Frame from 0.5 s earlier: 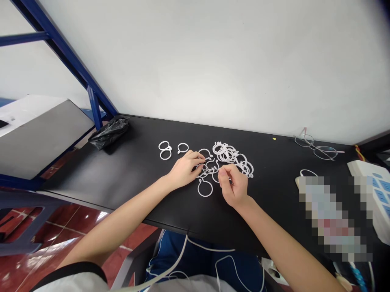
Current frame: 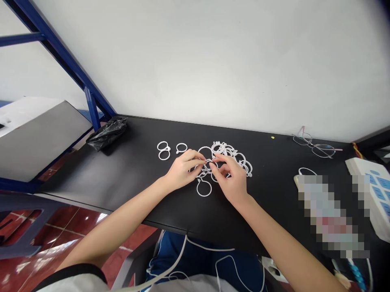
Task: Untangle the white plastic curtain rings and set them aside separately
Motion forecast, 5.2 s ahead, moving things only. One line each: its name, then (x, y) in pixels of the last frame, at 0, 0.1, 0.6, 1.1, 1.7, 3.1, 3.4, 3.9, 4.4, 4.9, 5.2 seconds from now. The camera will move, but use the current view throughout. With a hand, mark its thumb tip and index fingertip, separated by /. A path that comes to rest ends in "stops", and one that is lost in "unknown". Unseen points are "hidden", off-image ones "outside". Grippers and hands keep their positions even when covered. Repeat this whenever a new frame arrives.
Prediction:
white plastic curtain ring: (205, 153) (206, 153) (204, 157) (197, 165) (196, 163) (196, 168) (197, 168) (197, 170) (198, 170) (195, 166) (188, 154)
left hand: (202, 164)/(207, 165) (202, 165)/(208, 166) (209, 169)/(204, 146) (209, 173)/(204, 163) (207, 168)/(204, 160) (195, 156)/(203, 172) (198, 157)/(204, 173) (199, 158)/(204, 175) (199, 156)/(203, 175) (204, 162)/(197, 179) (195, 152)/(191, 163)
right hand: (213, 164)/(213, 157) (214, 164)/(214, 159) (213, 165)/(211, 163) (208, 171)/(205, 169) (208, 169)/(206, 166) (204, 180)/(209, 190) (204, 181)/(204, 190) (202, 184)/(204, 194) (202, 183)/(202, 192) (211, 171)/(213, 179) (212, 171)/(213, 178)

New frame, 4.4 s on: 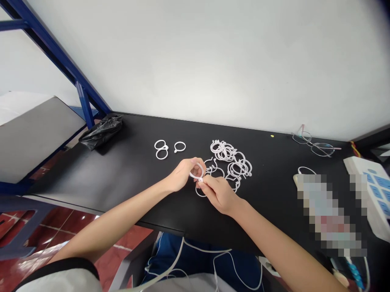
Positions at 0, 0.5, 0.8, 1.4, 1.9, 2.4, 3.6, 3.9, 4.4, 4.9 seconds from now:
white plastic curtain ring: (197, 170) (194, 166) (186, 154) (171, 146) (176, 146) (174, 148) (172, 150) (172, 147) (172, 140) (174, 152)
left hand: (198, 155)/(202, 175) (204, 161)/(196, 179) (193, 151)/(190, 162) (172, 147)/(169, 150) (167, 149)/(170, 145) (173, 152)/(174, 151) (179, 152)/(174, 154) (177, 148)/(175, 152) (177, 144)/(176, 146) (182, 158)/(174, 159)
right hand: (201, 184)/(201, 193) (211, 171)/(212, 179) (211, 171)/(213, 178) stops

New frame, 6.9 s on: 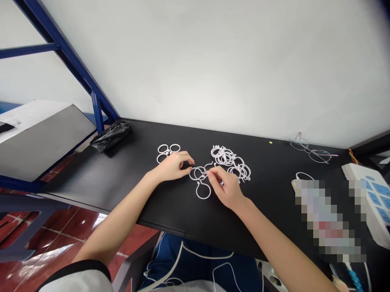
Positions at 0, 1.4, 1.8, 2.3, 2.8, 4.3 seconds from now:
white plastic curtain ring: (196, 174) (196, 171) (198, 167) (196, 169) (196, 171) (208, 170)
left hand: (192, 168)/(195, 167) (197, 169)/(197, 168) (199, 166)/(196, 164) (202, 165)/(198, 165) (203, 168)/(199, 169) (203, 184)/(205, 174)
right hand: (209, 174)/(209, 179) (222, 164)/(221, 169) (216, 167)/(216, 172) (199, 186)/(198, 179) (199, 184)/(196, 180) (217, 166)/(216, 173)

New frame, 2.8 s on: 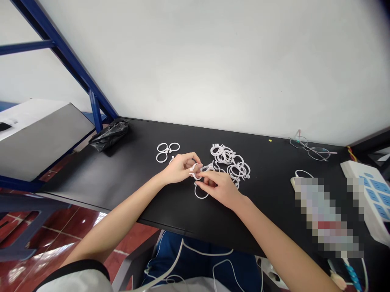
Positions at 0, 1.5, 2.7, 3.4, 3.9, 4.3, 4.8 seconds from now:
white plastic curtain ring: (196, 170) (207, 168) (202, 167) (196, 170) (196, 170) (197, 169) (192, 169)
left hand: (202, 167)/(199, 167) (202, 182)/(204, 173) (201, 168)/(201, 172) (197, 161)/(196, 170) (198, 160)/(196, 168) (202, 164)/(204, 164) (200, 166)/(198, 170)
right hand: (198, 182)/(196, 179) (217, 165)/(216, 172) (209, 169)/(214, 182) (205, 174)/(205, 168) (208, 173)/(206, 174) (204, 174)/(206, 177) (198, 180)/(200, 179)

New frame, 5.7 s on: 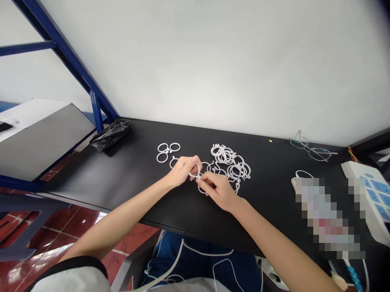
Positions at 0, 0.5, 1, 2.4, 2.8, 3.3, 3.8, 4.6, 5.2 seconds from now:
white plastic curtain ring: (194, 169) (196, 167) (195, 168) (196, 168) (194, 171) (191, 171) (192, 171) (192, 166) (198, 162)
left hand: (198, 155)/(198, 174) (201, 158)/(206, 167) (202, 165)/(204, 164) (197, 158)/(206, 168) (197, 164)/(203, 169) (188, 160)/(198, 172) (190, 158)/(196, 176) (190, 154)/(196, 167) (198, 150)/(205, 162)
right hand: (198, 182)/(199, 188) (202, 179)/(202, 183) (202, 179)/(205, 184) (196, 179)/(200, 185) (197, 180)/(199, 187) (192, 184)/(193, 187) (196, 181)/(197, 188) (194, 177)/(195, 184) (202, 174)/(201, 180)

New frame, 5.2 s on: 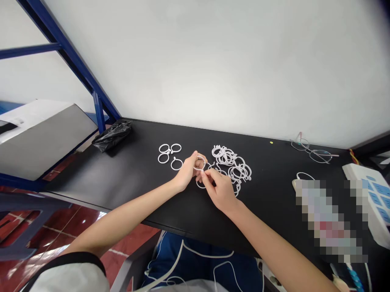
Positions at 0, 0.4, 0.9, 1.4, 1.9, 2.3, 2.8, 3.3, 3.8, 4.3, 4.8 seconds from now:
white plastic curtain ring: (199, 163) (197, 158) (192, 156) (190, 152) (195, 151) (195, 152) (191, 156) (187, 158) (183, 161) (183, 161) (185, 158)
left hand: (199, 151)/(206, 163) (200, 155)/(201, 152) (193, 152)/(192, 158) (191, 151)/(197, 154) (198, 154)/(200, 154) (197, 163)/(203, 160) (190, 163)/(198, 159) (191, 161)/(194, 165) (198, 172)/(198, 166) (183, 188)/(180, 169) (189, 178)/(186, 162)

